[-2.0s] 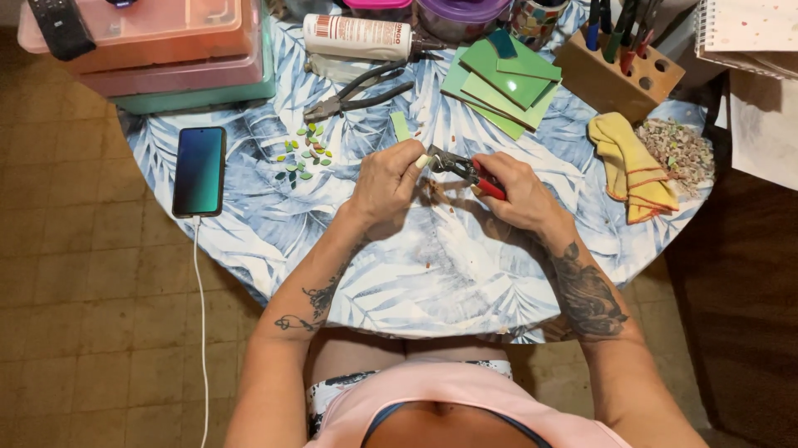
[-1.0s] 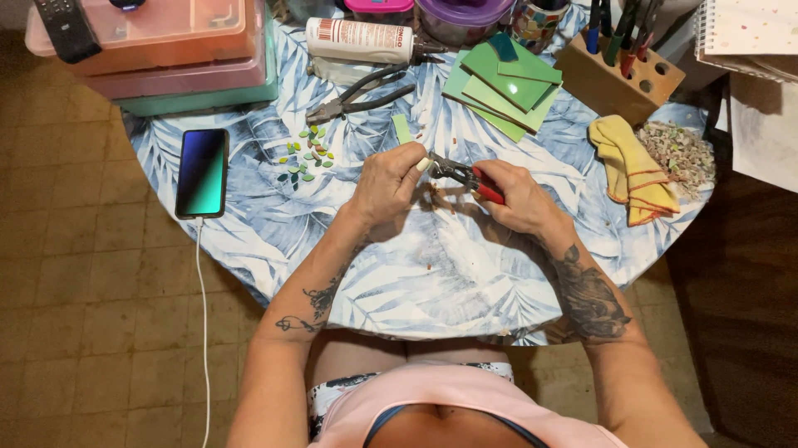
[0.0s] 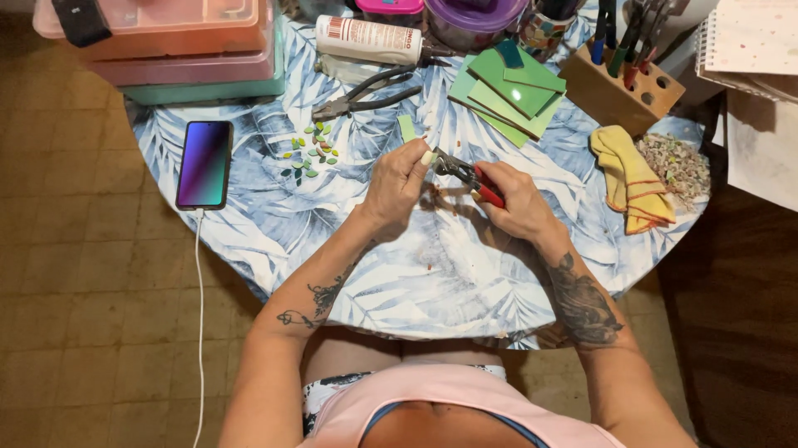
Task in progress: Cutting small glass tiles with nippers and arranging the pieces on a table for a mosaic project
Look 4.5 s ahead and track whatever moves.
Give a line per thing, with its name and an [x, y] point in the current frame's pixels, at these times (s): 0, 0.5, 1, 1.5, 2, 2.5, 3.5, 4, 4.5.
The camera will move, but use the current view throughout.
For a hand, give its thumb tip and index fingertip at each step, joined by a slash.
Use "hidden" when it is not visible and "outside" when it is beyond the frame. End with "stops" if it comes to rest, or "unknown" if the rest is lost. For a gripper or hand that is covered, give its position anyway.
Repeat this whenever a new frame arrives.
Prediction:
red-handled tile nippers: [469, 175] [468, 177] [468, 177] [468, 178] [478, 166] [505, 160] [497, 163] [505, 147] [508, 143]
small light green tile piece: [433, 157] [434, 160] [433, 158] [433, 157] [434, 157] [462, 178] stops
left hand: [422, 157]/[422, 172] [426, 157]/[423, 173] [424, 155]/[422, 174] [426, 157]/[422, 175] [426, 156]/[426, 176] [456, 185]/[454, 193] [452, 188]/[456, 195] [453, 187]/[461, 193] [453, 196]/[457, 198]
right hand: [481, 202]/[473, 167] [481, 204]/[472, 170] [481, 202]/[471, 172] [477, 204]/[470, 169] [482, 195]/[478, 166] [469, 184]/[477, 160] [460, 186]/[473, 158] [470, 183]/[471, 160] [475, 180]/[477, 157]

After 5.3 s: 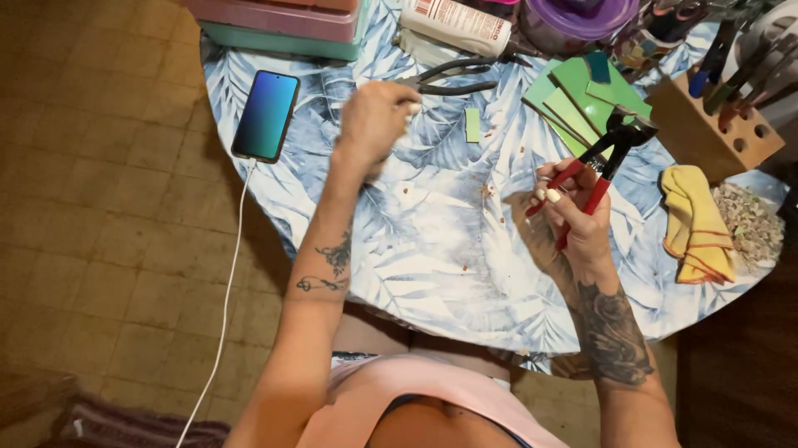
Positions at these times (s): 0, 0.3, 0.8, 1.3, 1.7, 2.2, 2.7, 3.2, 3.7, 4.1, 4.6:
red-handled tile nippers: [601, 162] [593, 159] [609, 161] [613, 209] [597, 217] [531, 193] [394, 245] [300, 265] [310, 269] [331, 254] [351, 245]
light green tile strip: [473, 124] [473, 124] [473, 124] [473, 124] [480, 123] [547, 251] [376, 254] [272, 277] [282, 280] [306, 259] [333, 245]
yellow cloth: [696, 225] [696, 225] [696, 225] [696, 225] [696, 225] [696, 225] [705, 209] [459, 301] [408, 183] [585, 222] [453, 151]
left hand: [413, 108]/[421, 100] [390, 110]/[389, 109] [406, 105]/[413, 94] [476, 151]/[481, 144] [470, 135]/[474, 109] [544, 235]/[547, 233] [350, 240]/[361, 245] [241, 268]/[254, 263] [254, 263]/[265, 268] [283, 250]/[291, 248] [318, 227]/[326, 232]
right hand: [552, 192]/[559, 170] [544, 191]/[551, 168] [562, 190]/[567, 168] [572, 223]/[567, 201] [560, 230]/[560, 211] [514, 250]/[540, 201] [686, 223]/[693, 200] [466, 339]/[444, 330] [387, 195]/[384, 172] [559, 225]/[569, 200] [433, 162]/[427, 146]

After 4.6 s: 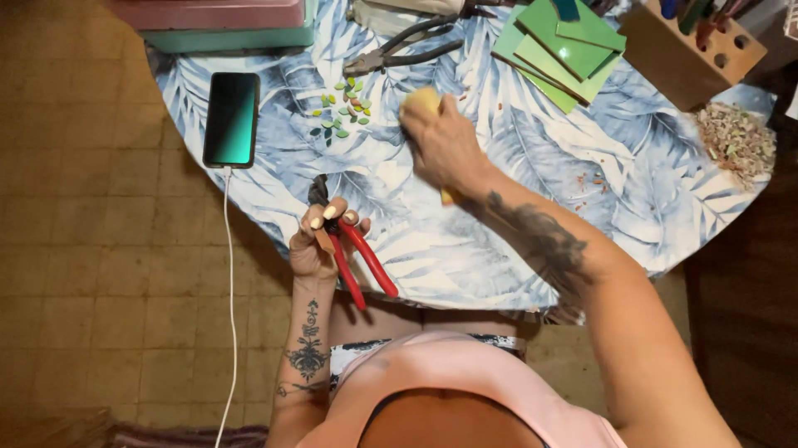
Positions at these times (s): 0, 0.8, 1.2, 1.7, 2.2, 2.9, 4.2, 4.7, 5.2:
red-handled tile nippers: [342, 236] [346, 236] [348, 235] [347, 230] [352, 229] [460, 209] [556, 154] [542, 153] [535, 157]
light green tile strip: [324, 240] [329, 233] [330, 228] [331, 227] [335, 226] hidden [424, 143] [421, 144] [417, 145]
yellow cloth: [426, 122] [592, 163] [576, 155] [562, 180] [653, 120] [664, 157] stops
left hand: [305, 225]/[314, 228] [316, 215]/[322, 218] [317, 214]/[325, 215] [315, 209]/[325, 212] [322, 211]/[328, 213] [486, 232]/[490, 223] [412, 149]/[418, 127] [412, 159]/[418, 134] [409, 161]/[419, 137]
right hand: [410, 137]/[401, 122] [564, 169]/[581, 150] [568, 189]/[546, 161] [562, 207]/[543, 198] [657, 146]/[632, 124] [459, 272]/[431, 251] [549, 174]/[582, 143] [536, 176]/[566, 138] [532, 177]/[559, 143]

